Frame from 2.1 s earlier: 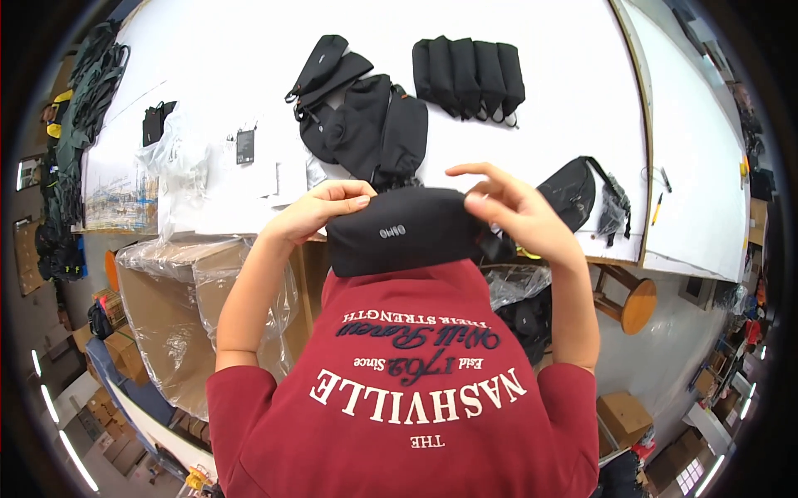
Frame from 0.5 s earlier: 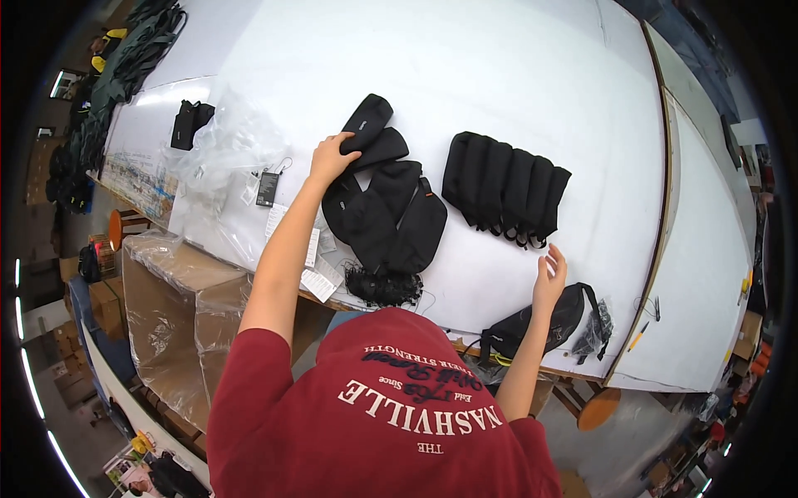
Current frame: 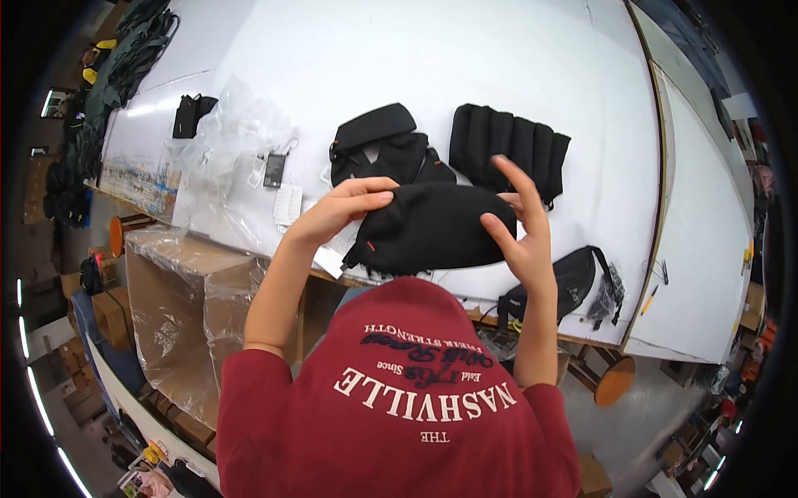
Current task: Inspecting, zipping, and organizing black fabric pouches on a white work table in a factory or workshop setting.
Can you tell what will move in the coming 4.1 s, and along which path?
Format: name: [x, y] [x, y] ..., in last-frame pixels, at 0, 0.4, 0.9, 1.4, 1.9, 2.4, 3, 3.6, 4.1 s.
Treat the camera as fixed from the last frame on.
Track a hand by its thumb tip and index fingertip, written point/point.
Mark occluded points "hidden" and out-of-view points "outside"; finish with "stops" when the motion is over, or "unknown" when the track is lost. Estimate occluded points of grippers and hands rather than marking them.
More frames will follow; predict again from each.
black fabric pouch: [433, 228] [422, 302] [406, 356] [393, 376] [394, 406] [399, 364] [419, 329] [416, 308] [424, 316]
left hand: [387, 196]/[402, 193] [397, 269]/[404, 246] [375, 291]/[378, 284] [359, 343]/[364, 328] [356, 377]/[349, 361] [355, 316]/[350, 318] [389, 308]/[397, 297] [417, 323]/[422, 238] [429, 324]/[416, 243]
right hand: [489, 212]/[500, 173] [467, 284]/[477, 260] [473, 335]/[484, 333] [462, 378]/[469, 371] [450, 399]/[456, 385] [481, 341]/[472, 306] [452, 312]/[455, 268] [478, 293]/[493, 268] [466, 295]/[473, 295]

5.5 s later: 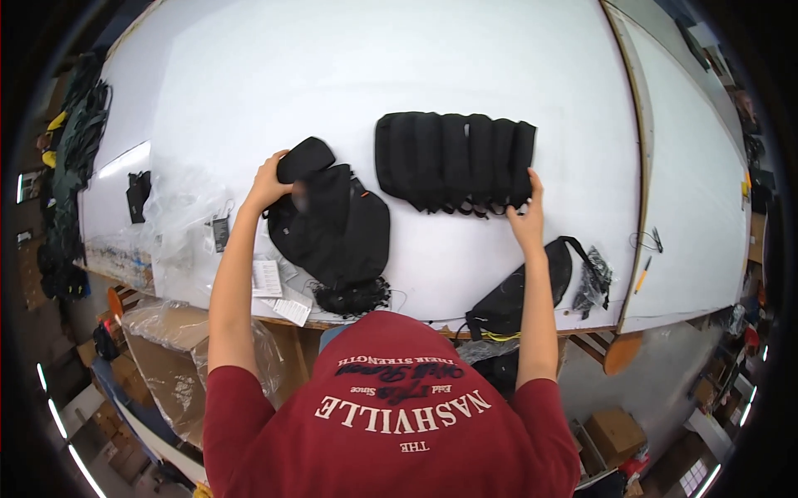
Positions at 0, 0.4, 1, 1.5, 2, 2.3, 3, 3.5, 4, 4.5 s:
black fabric pouch: [304, 161] [292, 149] [320, 251] [306, 299] [317, 316] [331, 318] [318, 331] [322, 336] [319, 317] [317, 315]
left hand: [299, 186]/[286, 149] [297, 168]/[277, 141] [314, 257]/[323, 218] [326, 305]/[310, 242] [337, 332]/[312, 255] [340, 328]/[331, 262] [357, 368]/[332, 281] [346, 363]/[306, 277] [356, 353]/[307, 272] [349, 345]/[310, 273]
right hand: [515, 208]/[534, 171] [535, 212]/[564, 192] [353, 360]/[347, 327] [352, 363]/[349, 355] [347, 355]/[353, 353] [354, 335]/[364, 333] [360, 364]/[367, 360] [382, 366]/[372, 368] [365, 351]/[370, 339] [367, 351]/[369, 341]

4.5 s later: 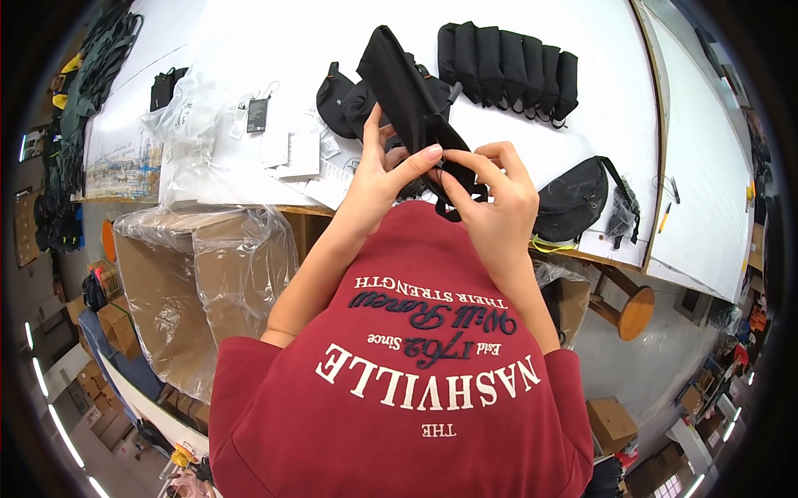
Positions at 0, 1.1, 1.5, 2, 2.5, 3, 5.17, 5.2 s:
black fabric pouch: [409, 107] [403, 100] [403, 100] [397, 99] [374, 85] [388, 84] [391, 114] [392, 114]
left hand: [437, 152]/[383, 103] [435, 140]/[376, 94] [434, 133]/[375, 93] [428, 129]/[369, 94] [411, 117]/[342, 79] [431, 126]/[349, 75] [368, 131]/[422, 145] [380, 134]/[423, 141]
right hand: [447, 177]/[455, 159] [459, 164]/[460, 156] [456, 158]/[456, 151] [448, 151]/[448, 144] [464, 178]/[463, 173] [450, 185]/[454, 160] [459, 232]/[455, 198] [465, 232]/[461, 197]

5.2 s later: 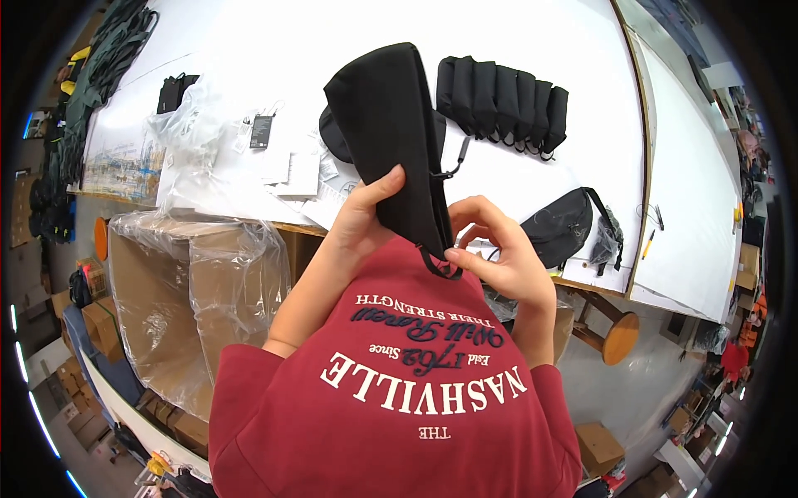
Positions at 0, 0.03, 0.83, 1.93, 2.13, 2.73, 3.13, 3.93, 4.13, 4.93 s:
black fabric pouch: [393, 143] [394, 144] [396, 137] [432, 233] [421, 259] [557, 138] [549, 139] hidden hidden hidden
black fabric pouch: [332, 132] [332, 132] [332, 132] [332, 132] [332, 132] [332, 132] [323, 147] [327, 123] [356, 161] [398, 136]
left hand: [370, 158]/[418, 174] [381, 161]/[419, 169] [376, 126]/[416, 139] [377, 238]/[382, 207] [372, 277]/[386, 246] [362, 144]/[357, 127] [328, 129]/[310, 119] [297, 112]/[298, 97] [325, 136]/[323, 115] [316, 215]/[291, 194]
right hand: [449, 254]/[447, 223] [454, 254]/[452, 222] [440, 229]/[440, 223] [478, 244]/[486, 225] [484, 286]/[476, 261] [582, 171]/[588, 162] [551, 155]/[564, 138] [491, 159]/[500, 129] [421, 199]/[415, 170] [443, 214]/[450, 212]

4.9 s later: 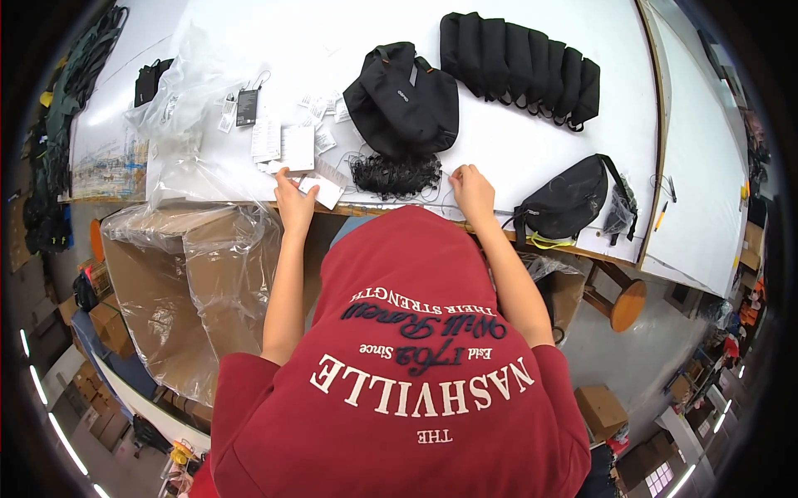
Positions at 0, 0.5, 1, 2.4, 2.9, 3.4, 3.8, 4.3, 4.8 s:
black fabric pouch: [403, 100] [403, 100] [403, 100] [403, 100] [391, 106] [426, 177] [423, 189] [473, 204] [452, 234]
black and white hang tag: [323, 188] [333, 182] [410, 186] [475, 160] [450, 182] [459, 161] [443, 177] [481, 234] [464, 174]
thin black tag string: [446, 178] [494, 165] stops
left hand: [314, 189]/[286, 170] [316, 185]/[313, 176] [379, 197]/[367, 177] [447, 172]/[446, 167] [386, 66]/[369, 56] [423, 183]/[440, 169] [435, 197]/[439, 185] [453, 201]/[451, 197] [479, 245]/[476, 239]
right hand: [451, 180]/[458, 178] [501, 176]/[507, 176] [441, 181]/[422, 174] [474, 185]/[470, 179] [469, 201]/[467, 203] [460, 180]/[460, 178] [456, 205]/[457, 196] [503, 229]/[508, 221] [513, 243]/[512, 227]

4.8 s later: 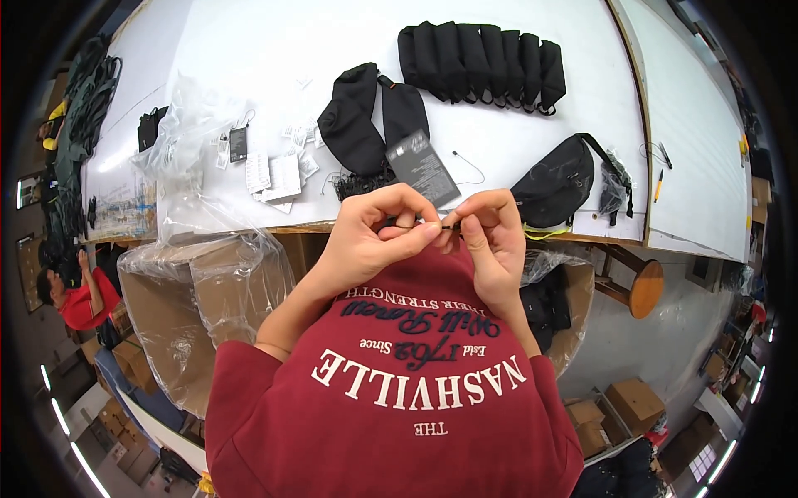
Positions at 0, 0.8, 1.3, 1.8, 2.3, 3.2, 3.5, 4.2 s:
black fabric pouch: [414, 228] [409, 225] [427, 235] [430, 251] [419, 249] [424, 212] [369, 167] [390, 231]
black and white hang tag: [423, 171] [421, 175] [440, 165] [401, 217] [429, 246] [406, 234] [393, 181] [538, 133]
left hand: [432, 231]/[430, 227] [431, 228]/[428, 222] [429, 214]/[445, 210] [426, 232]/[454, 203] [379, 225]/[387, 207] [384, 234]/[376, 220] [365, 192]/[343, 190] [377, 243]/[373, 235]
right hand: [463, 223]/[462, 209] [446, 220]/[461, 208] [473, 185]/[487, 169] [523, 222]/[536, 197] [528, 224]/[534, 208] [415, 255]/[434, 193] [386, 214]/[414, 163] [545, 142]/[521, 138]

